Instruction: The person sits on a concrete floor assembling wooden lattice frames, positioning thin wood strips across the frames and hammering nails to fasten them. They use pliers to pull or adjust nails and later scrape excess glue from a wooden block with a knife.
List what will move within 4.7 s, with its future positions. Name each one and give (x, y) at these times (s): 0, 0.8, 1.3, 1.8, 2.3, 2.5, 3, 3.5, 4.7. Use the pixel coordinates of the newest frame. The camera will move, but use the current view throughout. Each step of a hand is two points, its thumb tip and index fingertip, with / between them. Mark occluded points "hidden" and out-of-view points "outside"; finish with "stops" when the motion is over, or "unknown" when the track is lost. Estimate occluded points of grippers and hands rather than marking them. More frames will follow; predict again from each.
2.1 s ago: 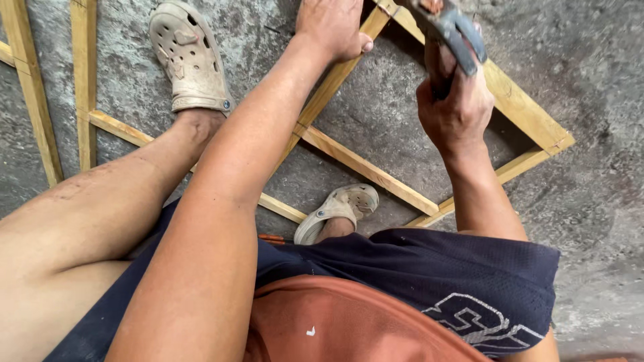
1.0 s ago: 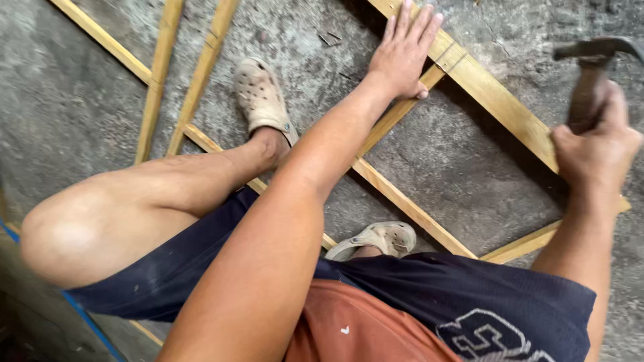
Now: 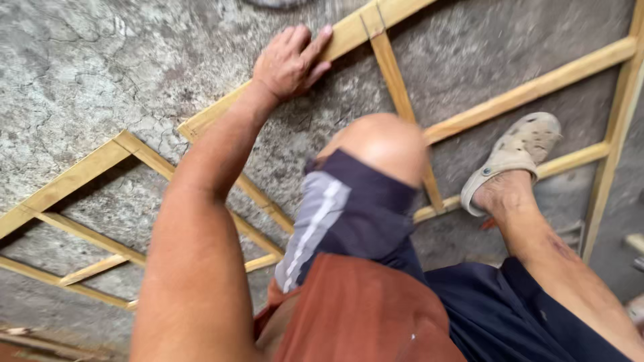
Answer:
claw hammer with wooden handle: (549, 82) (516, 218) (489, 248) (484, 246) (462, 243) (519, 291) (643, 201) outside outside
small metal nails: hidden hidden hidden (302, 125) (335, 116) (354, 111) hidden hidden hidden
left hand: (328, 66)/(330, 26) (301, 126)/(297, 127) (305, 132)/(300, 128) (312, 124)/(311, 123) (319, 128)/(315, 127) (357, 122)/(361, 115) (543, 50)/(519, 51) (572, 60)/(561, 46) (573, 63)/(567, 57)
right hand: (514, 265)/(536, 252) (503, 240)/(529, 214) (465, 240)/(485, 228) (460, 241)/(484, 218) (452, 264)/(475, 238) (509, 320)/(534, 289) (623, 208)/(643, 200) (616, 139)/(638, 127) (586, 111)/(614, 94)

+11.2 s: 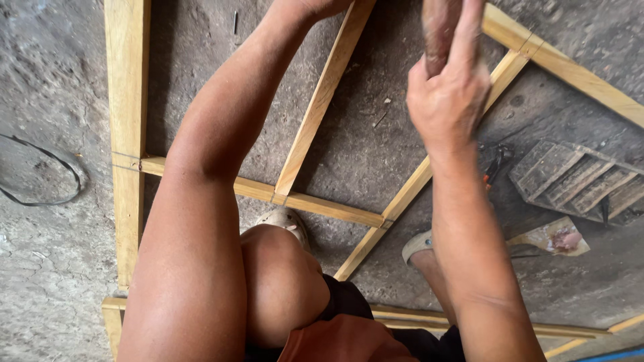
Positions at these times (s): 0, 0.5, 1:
claw hammer with wooden handle: (439, 30) (442, 13) (407, 119)
right hand: (434, 49)/outside (442, 69)/outside (392, 146)/(409, 113)

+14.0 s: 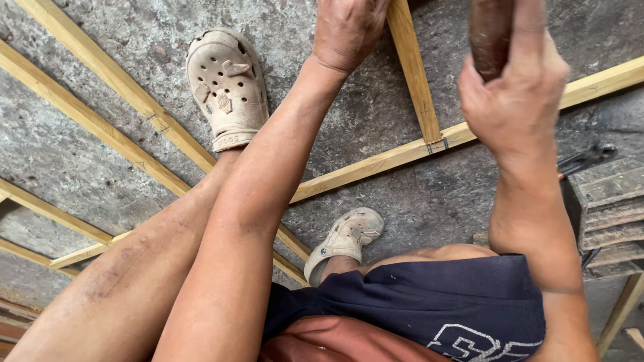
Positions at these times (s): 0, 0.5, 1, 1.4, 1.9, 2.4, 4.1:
claw hammer with wooden handle: (491, 30) (448, 22) (513, 35) (504, 11) (508, 17) (508, 9) outside
right hand: (480, 63)/outside (462, 65)/outside (494, 73)/outside (492, 51)/outside (493, 53)/outside (494, 52)/outside (480, 41)/outside

